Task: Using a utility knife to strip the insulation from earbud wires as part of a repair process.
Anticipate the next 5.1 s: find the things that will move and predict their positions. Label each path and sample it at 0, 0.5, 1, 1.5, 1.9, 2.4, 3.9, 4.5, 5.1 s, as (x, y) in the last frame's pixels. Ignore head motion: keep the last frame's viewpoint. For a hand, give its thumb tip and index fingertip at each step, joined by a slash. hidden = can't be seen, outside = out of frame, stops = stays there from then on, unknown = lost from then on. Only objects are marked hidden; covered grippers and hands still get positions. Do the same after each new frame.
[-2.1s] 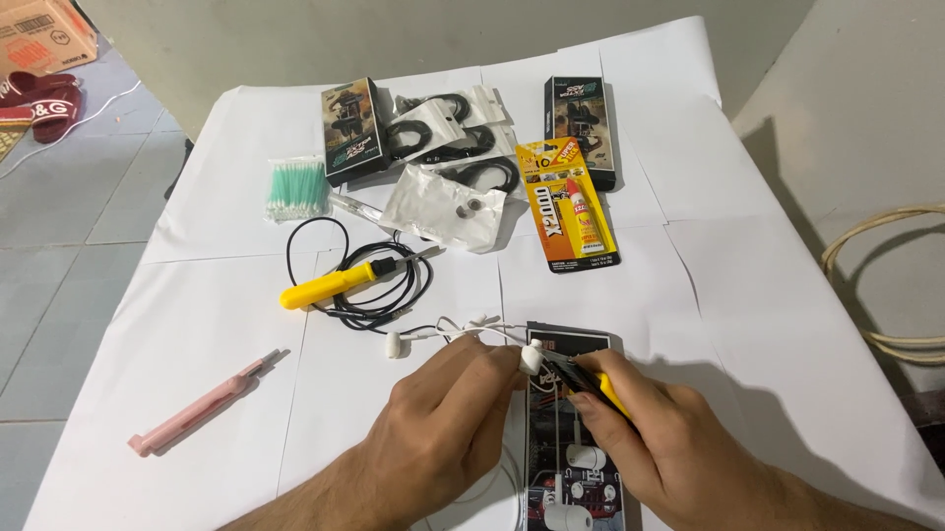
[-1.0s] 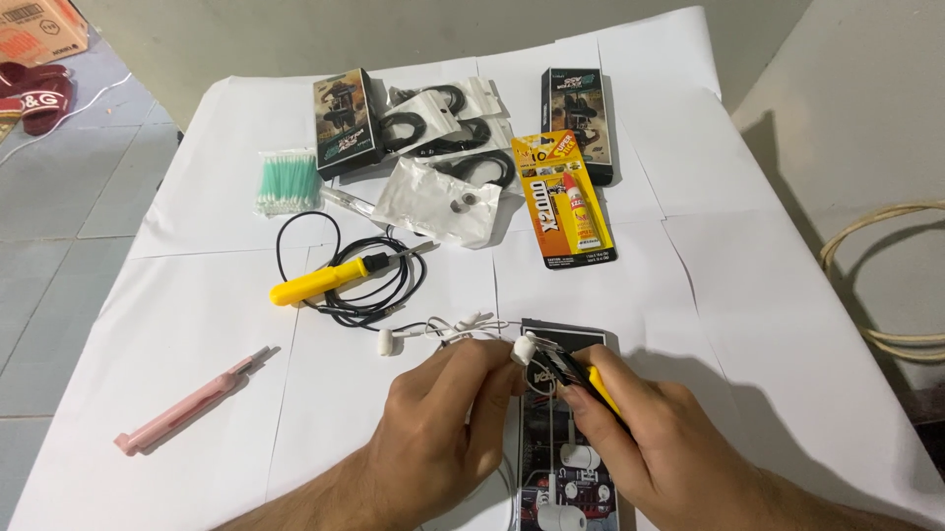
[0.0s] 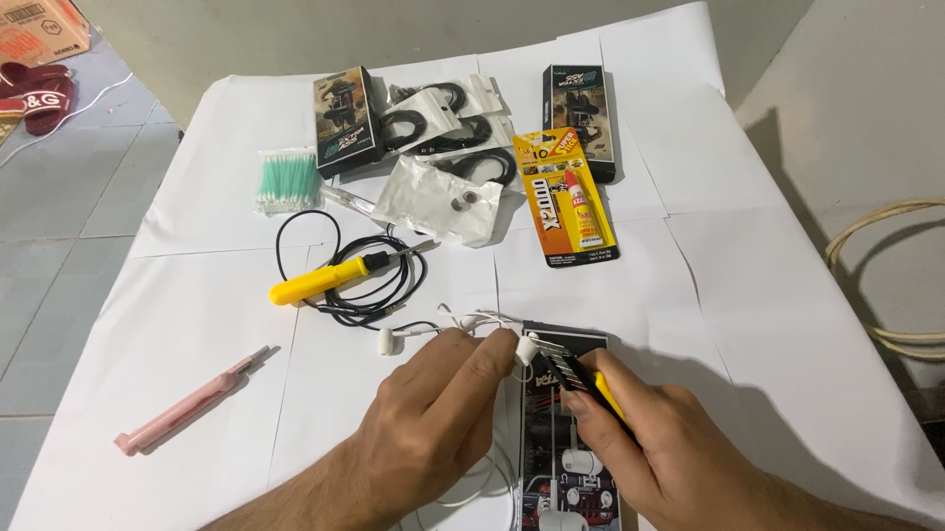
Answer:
white wired earbuds: (526, 350) (527, 349) (532, 350) (530, 345) (531, 336) (533, 329) (535, 343) (537, 348) (536, 326)
left hand: (482, 368)/(512, 338) (476, 363)/(509, 331) (499, 359)/(512, 331) (498, 360)/(511, 338) (521, 353)/(522, 333) (525, 349)/(523, 336) (480, 356)/(518, 330) (495, 359)/(518, 331) (526, 353)/(525, 325)
right hand: (573, 407)/(568, 402) (570, 403)/(574, 414) (568, 399)/(562, 412) (565, 394)/(576, 418) (564, 391)/(581, 417) (563, 386)/(567, 405) (573, 401)/(588, 427) (573, 398)/(590, 424) (570, 387)/(587, 414)

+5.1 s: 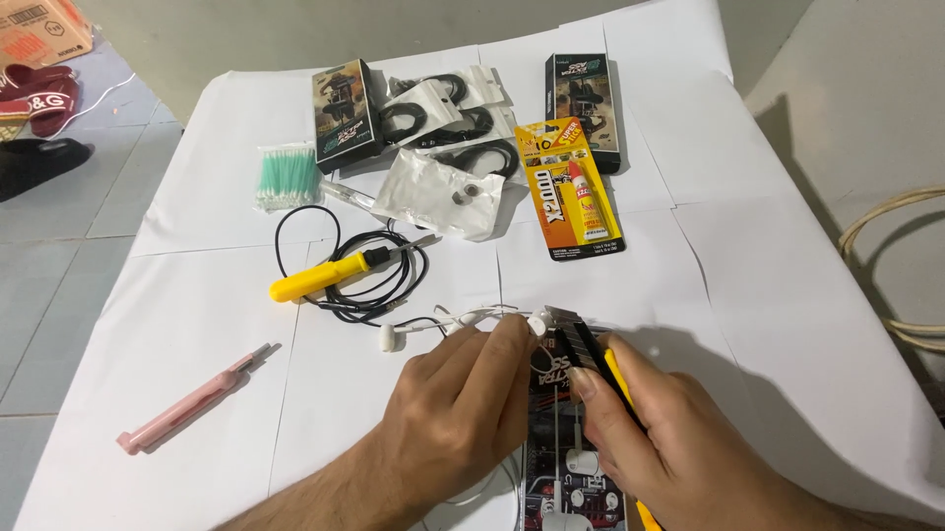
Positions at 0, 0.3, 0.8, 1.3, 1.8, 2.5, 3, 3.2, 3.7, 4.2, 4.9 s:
yellow and black utility knife: (605, 373) (607, 372) (608, 375) (610, 379) (613, 385) (655, 363) (656, 370) (654, 378) (658, 387) (661, 392) (658, 399)
white wired earbuds: (539, 322) (538, 318) (537, 318) (544, 330) (544, 350) (540, 333) (573, 375) (573, 386) (573, 394) (572, 380) (561, 383)
left hand: (530, 350)/(528, 321) (531, 337)/(530, 330) (527, 339)/(525, 316) (498, 347)/(529, 324) (507, 352)/(523, 333) (519, 346)/(531, 335) (555, 390)/(569, 385) (556, 392)/(566, 386) (562, 407)/(588, 409) (555, 400)/(582, 401) (561, 411)/(570, 405)
right hand: (576, 384)/(594, 412) (575, 379)/(578, 407) (574, 380)/(584, 415) (578, 385)/(592, 420) (577, 398)/(611, 432) (613, 350)/(611, 375) (587, 392)/(578, 369) (586, 401)/(578, 380) (590, 408)/(579, 382) (596, 397)/(583, 356) (594, 399)/(576, 358)

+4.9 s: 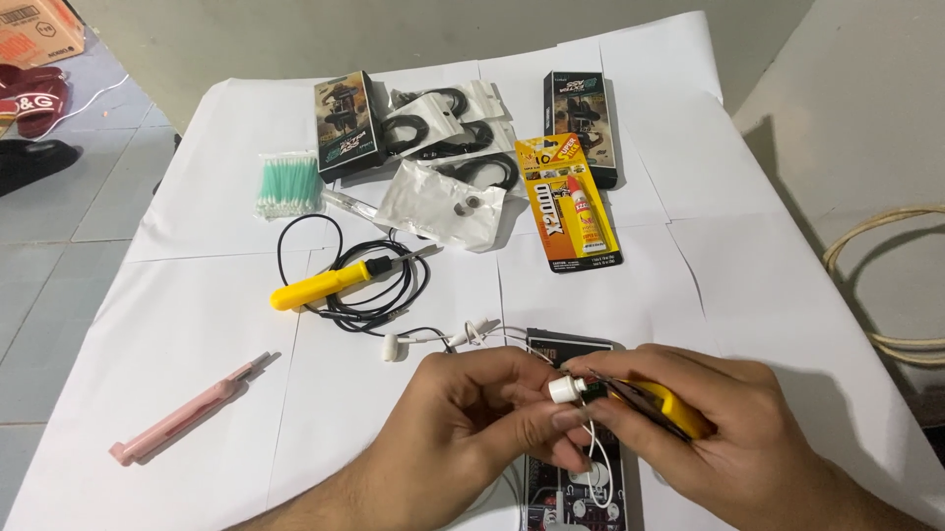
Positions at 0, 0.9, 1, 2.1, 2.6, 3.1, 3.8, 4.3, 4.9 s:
yellow and black utility knife: (660, 406) (624, 413) (622, 413) (619, 413) (622, 411) (615, 411) stops
white wired earbuds: (565, 389) (549, 385) (548, 384) (545, 382) (544, 379) (539, 380) (543, 389) (544, 382) (538, 377)
left hand: (566, 417)/(574, 411) (565, 415)/(543, 409) (564, 416)/(541, 406) (565, 414)/(536, 409) (562, 415)/(533, 406) (563, 409)/(525, 414) (548, 408)/(512, 422) (562, 419)/(529, 415) (548, 398)/(512, 410)
right hand: (597, 406)/(579, 366) (596, 426)/(583, 390) (596, 425)/(584, 390) (596, 426)/(587, 396) (596, 425)/(589, 395) (589, 426)/(587, 397) (584, 434)/(581, 399) (587, 427)/(578, 398) (583, 425)/(580, 395)

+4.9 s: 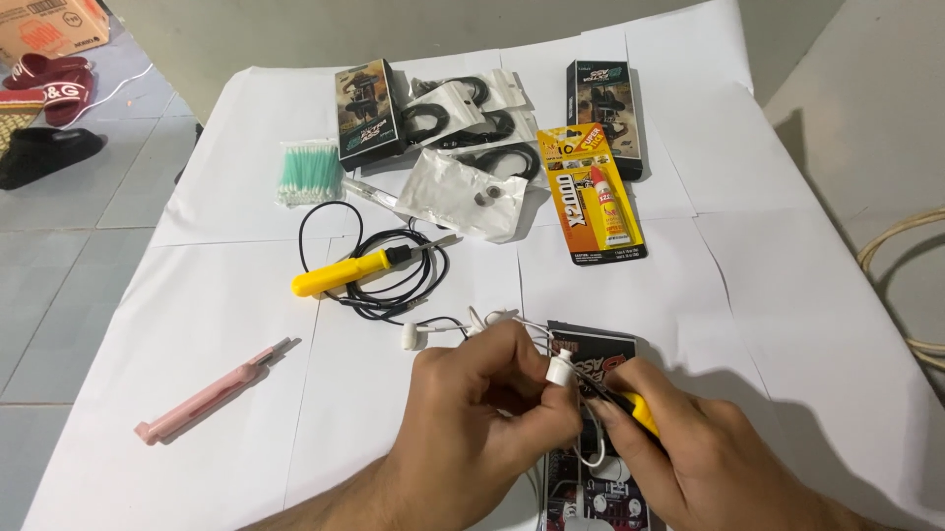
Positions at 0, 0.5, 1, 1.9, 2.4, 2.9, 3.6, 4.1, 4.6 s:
white wired earbuds: (560, 370) (560, 381) (577, 368) (573, 363) (575, 362) (577, 362) (578, 354) (578, 348) (573, 347)
left hand: (569, 392)/(533, 404) (551, 392)/(527, 399) (565, 389)/(564, 362) (550, 375)/(557, 347) (539, 380)/(553, 342) (550, 380)/(559, 341) (535, 377)/(560, 340) (558, 370)/(560, 336) (549, 369)/(559, 334)

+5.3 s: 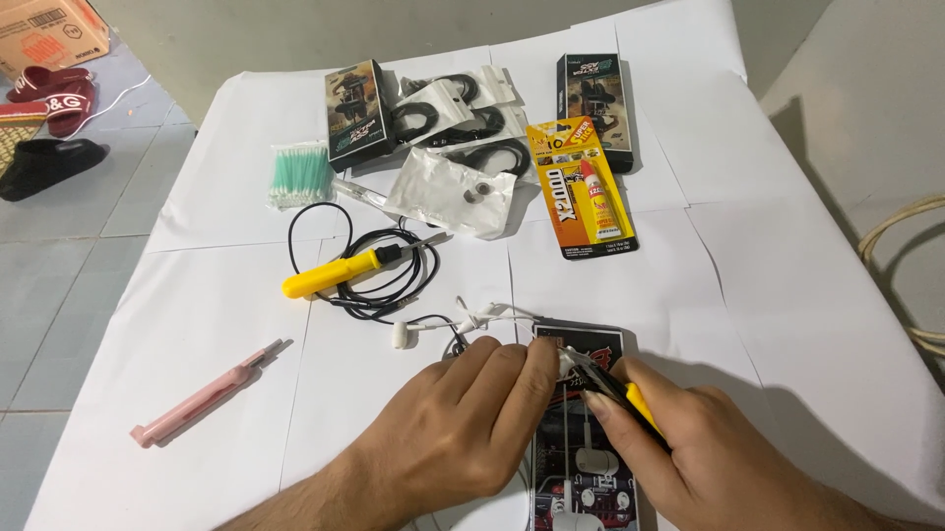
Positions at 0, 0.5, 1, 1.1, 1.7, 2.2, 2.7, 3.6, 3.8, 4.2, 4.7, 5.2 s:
yellow and black utility knife: (626, 401) (624, 395) (623, 391) (622, 391) (624, 398) (627, 397) (627, 400) (668, 376) (650, 406) (636, 407) stops
left hand: (535, 373)/(547, 339) (532, 373)/(541, 334) (536, 365)/(542, 333) (544, 363)/(540, 329) (551, 367)/(546, 343) (540, 366)/(546, 330) (533, 368)/(548, 335) (566, 383)/(566, 373) (568, 383)/(566, 380) (564, 377)/(559, 372) (568, 383)/(562, 381) (569, 379)/(562, 384)
right hand: (596, 408)/(603, 418) (594, 400)/(589, 401) (590, 398)/(588, 402) (591, 400)/(591, 406) (590, 403)/(582, 397) (595, 405)/(594, 403) (596, 406)/(600, 411) (622, 377)/(631, 382) (611, 412)/(610, 389) (603, 406)/(591, 400) stops

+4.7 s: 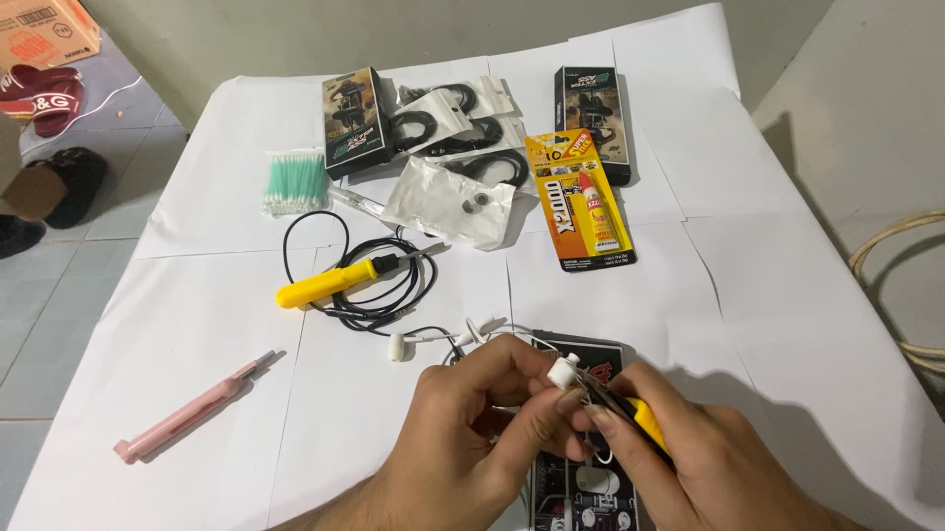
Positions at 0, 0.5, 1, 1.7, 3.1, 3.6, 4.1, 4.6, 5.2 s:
yellow and black utility knife: (632, 417) (631, 417) (632, 418) (631, 418) (625, 419) (618, 404) (621, 406) (621, 413) (619, 414)
left hand: (567, 396)/(561, 394) (567, 392)/(560, 397) (572, 395)/(565, 398) (567, 393)/(562, 401) (538, 393)/(549, 354) (557, 383)/(557, 365) (548, 382)/(550, 371) (521, 385)/(542, 351) (531, 377)/(537, 350)
right hand: (600, 417)/(591, 410) (598, 417)/(590, 405) (603, 418)/(589, 411) (601, 421)/(589, 395) (595, 422)/(597, 419) (588, 413)/(596, 381) (589, 416)/(591, 403) (589, 421)/(582, 405) (591, 423)/(585, 410)

